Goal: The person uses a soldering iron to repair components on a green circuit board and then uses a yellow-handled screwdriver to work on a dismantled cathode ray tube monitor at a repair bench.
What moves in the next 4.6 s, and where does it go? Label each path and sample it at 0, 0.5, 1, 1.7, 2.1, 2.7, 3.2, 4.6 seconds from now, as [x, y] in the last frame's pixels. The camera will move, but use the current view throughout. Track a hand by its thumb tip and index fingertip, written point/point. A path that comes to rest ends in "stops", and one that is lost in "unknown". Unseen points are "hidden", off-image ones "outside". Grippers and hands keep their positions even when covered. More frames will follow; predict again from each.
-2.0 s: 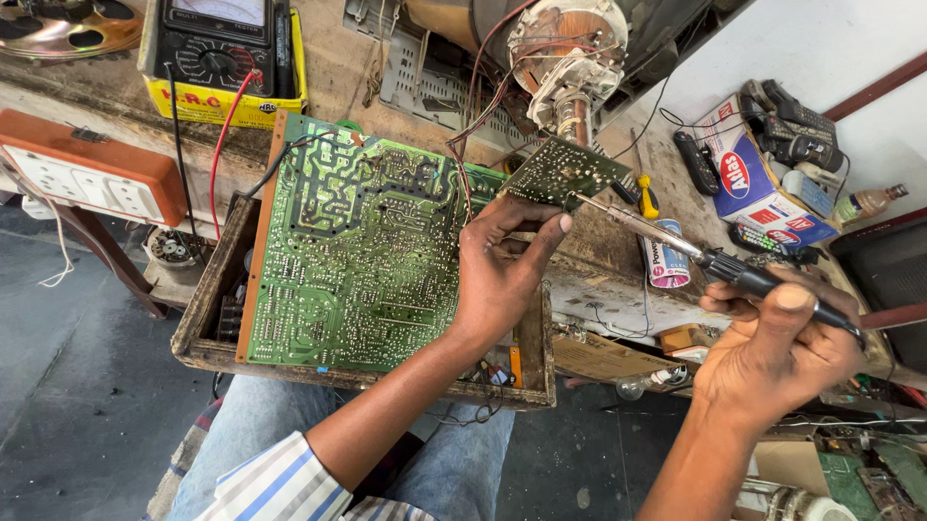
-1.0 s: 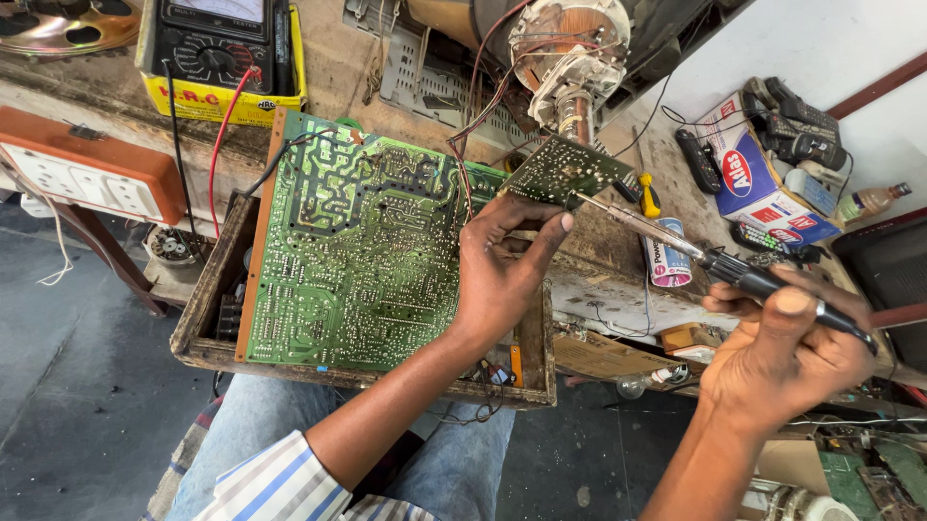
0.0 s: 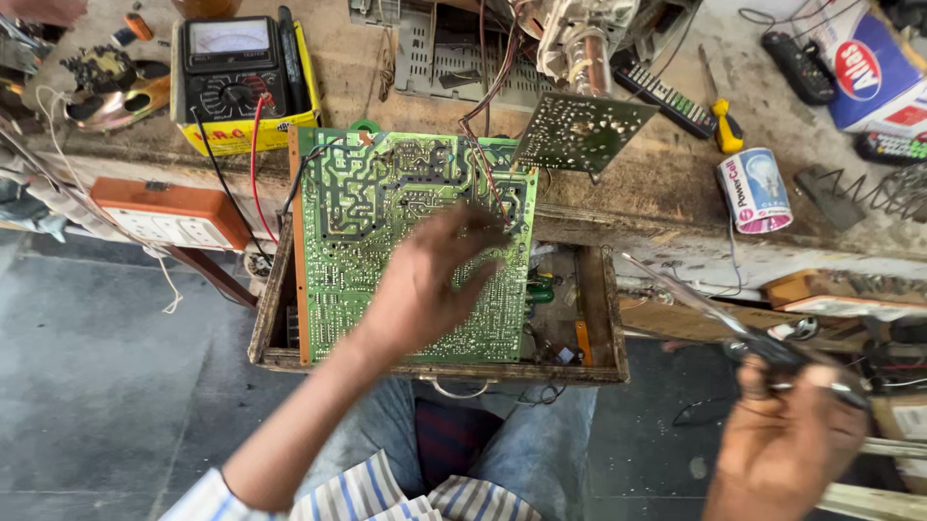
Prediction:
soldering iron with black handle: [753, 340] [639, 312] [626, 317] [585, 338] [584, 336] [593, 331] [593, 329] [591, 322]
red and black wire pair: [466, 124] [478, 123] [513, 109] [496, 119] [507, 104] hidden hidden [499, 96]
left hand: [495, 258]/[510, 239] [510, 212]/[522, 192] [521, 211]/[519, 194] [514, 214]/[524, 205] [520, 225]/[526, 207] stops
right hand: [814, 379]/[802, 384] [685, 334]/[674, 332] [664, 338]/[653, 333] [605, 371]/[617, 359] [603, 364]/[612, 344] [615, 355]/[611, 340] [618, 354]/[617, 340] [615, 344]/[613, 334]

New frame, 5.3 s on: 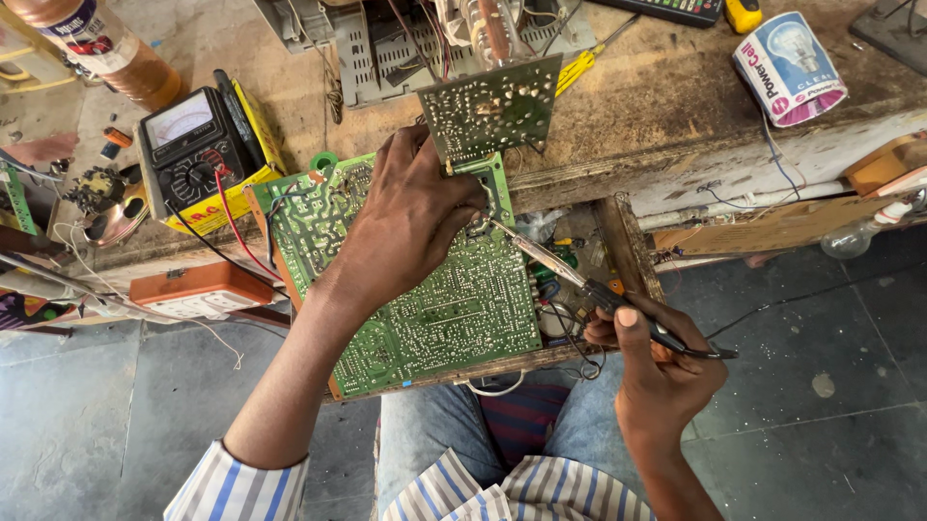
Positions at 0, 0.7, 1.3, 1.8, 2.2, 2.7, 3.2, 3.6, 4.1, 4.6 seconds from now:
soldering iron with black handle: [595, 291] [592, 292] [600, 293] [582, 308] [595, 301] [594, 303] [584, 308] [579, 313] [584, 308] [587, 307]
right hand: [627, 310]/[627, 296] [620, 313]/[624, 295] [628, 315]/[633, 293] [596, 351]/[606, 336] [608, 335]/[621, 317] [608, 338]/[619, 321] [598, 346]/[613, 325] [590, 347]/[603, 323] [595, 345]/[603, 321] [600, 345]/[605, 322]

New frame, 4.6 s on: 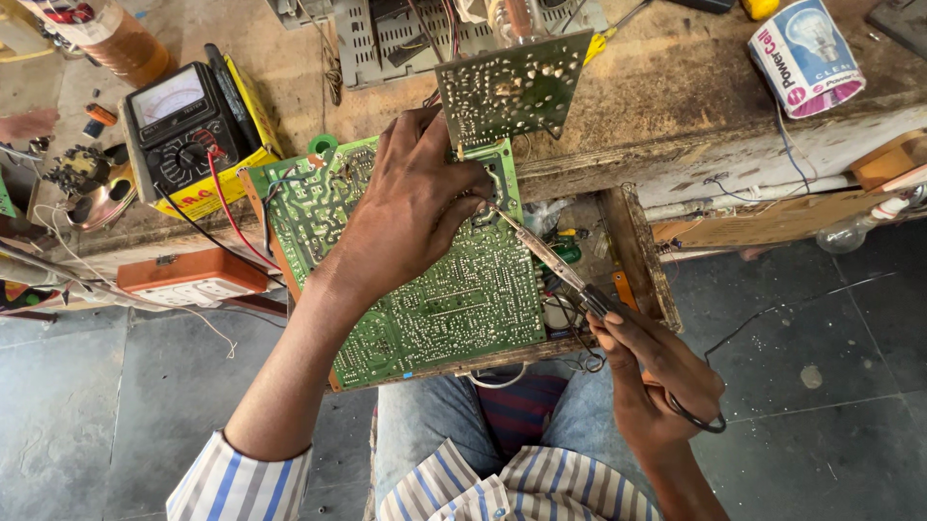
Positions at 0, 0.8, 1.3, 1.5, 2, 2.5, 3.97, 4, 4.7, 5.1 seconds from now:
right hand: [605, 337]/[611, 315] [606, 333]/[612, 313] [603, 334]/[607, 313] [604, 338]/[609, 313] [603, 336]/[609, 310] [607, 331]/[611, 307] [611, 320]/[616, 300] stops

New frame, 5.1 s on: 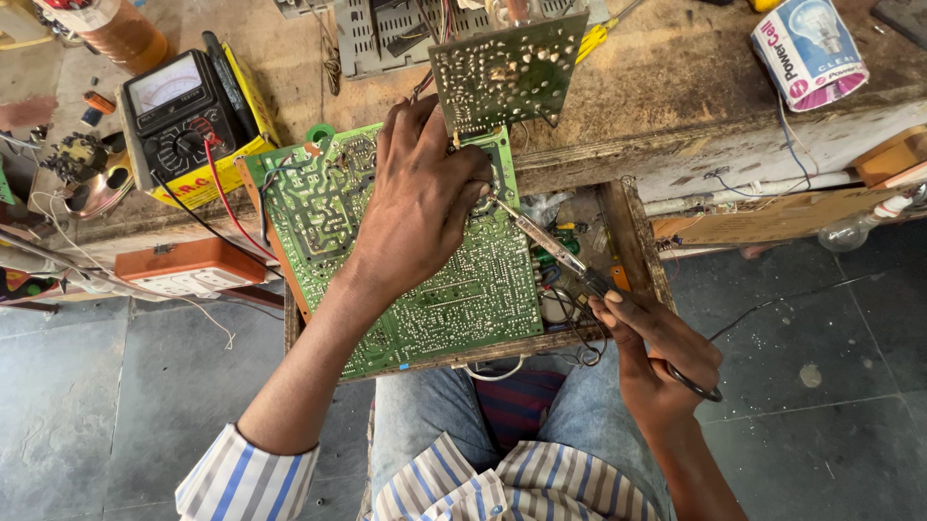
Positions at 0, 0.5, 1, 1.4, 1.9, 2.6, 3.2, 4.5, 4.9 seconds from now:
red and black wire pair: [423, 85] [422, 84] [423, 81] [428, 80] [426, 79] [429, 76] [427, 74] [451, 36] [451, 39]
right hand: [608, 314]/[611, 294] [609, 314]/[612, 293] [609, 314]/[612, 294] [633, 301]/[638, 265] [627, 300]/[627, 276] [637, 291]/[637, 274] [622, 308]/[626, 281] [613, 310]/[619, 281] [620, 306]/[629, 275]

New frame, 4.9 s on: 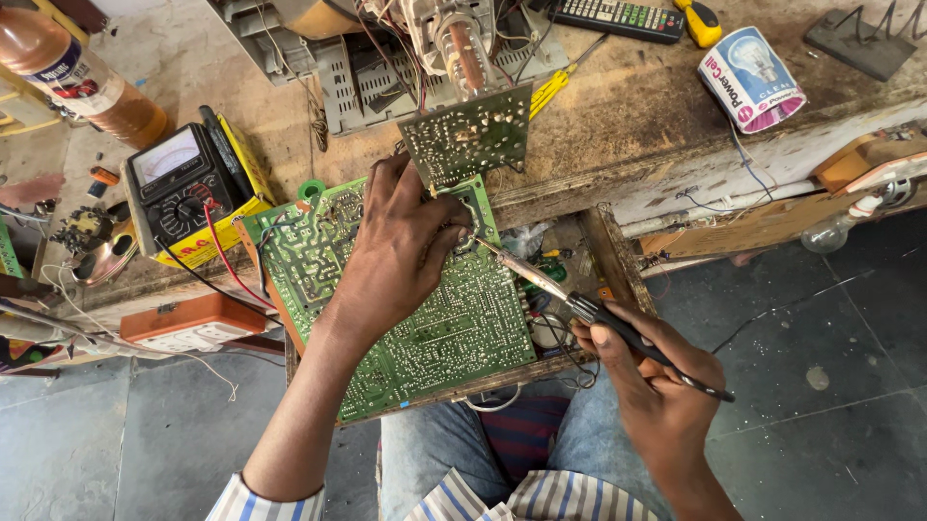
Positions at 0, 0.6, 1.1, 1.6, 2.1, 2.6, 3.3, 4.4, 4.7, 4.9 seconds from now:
soldering iron with black handle: [581, 305] [580, 300] [595, 297] [565, 305] [558, 300] [530, 328] [504, 345] [509, 346] stops
red and black wire pair: [420, 109] [417, 106] [408, 137] [406, 129] [406, 132] [403, 133] [407, 130] [418, 123] stops
left hand: [464, 232]/[462, 220] [462, 227]/[459, 210] [449, 227]/[447, 211] [427, 216]/[421, 189] [431, 217]/[426, 201] [433, 225]/[426, 209] [428, 224]/[428, 206] [436, 226]/[435, 199] stops
right hand: [601, 332]/[608, 302] [601, 327]/[607, 292] [620, 316]/[618, 293] [588, 325]/[589, 296] [579, 322]/[581, 293] [548, 363]/[564, 331] [506, 389]/[515, 356] [512, 387]/[519, 353] stops

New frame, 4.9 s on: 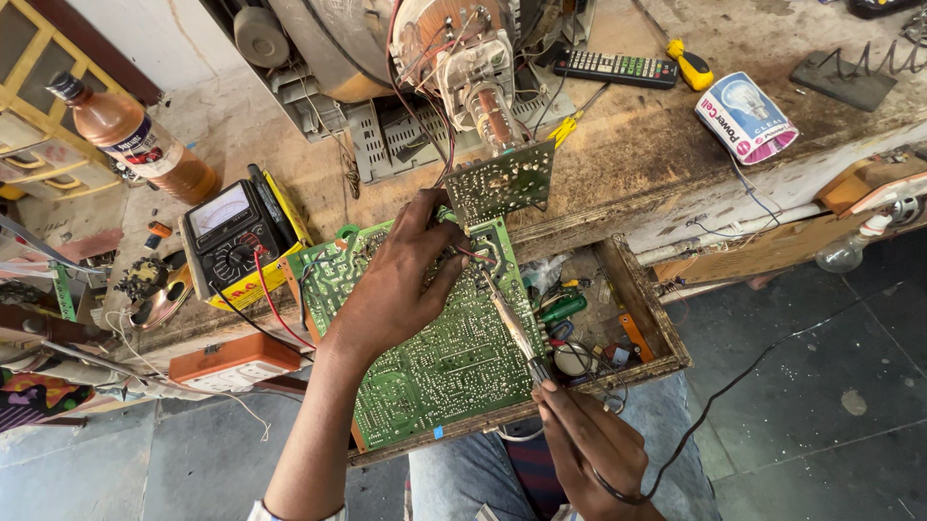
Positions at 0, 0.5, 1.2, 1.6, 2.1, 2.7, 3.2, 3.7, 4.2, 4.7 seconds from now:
soldering iron with black handle: [537, 369] [537, 369] [538, 368] [555, 357] [532, 368] [532, 366] [519, 373] stops
right hand: [545, 410]/[549, 378] [544, 409]/[548, 379] [544, 412]/[549, 377] [569, 392]/[576, 362] [532, 409]/[538, 380] [536, 410]/[541, 374] [516, 414]/[524, 380] [509, 416]/[515, 379] stops

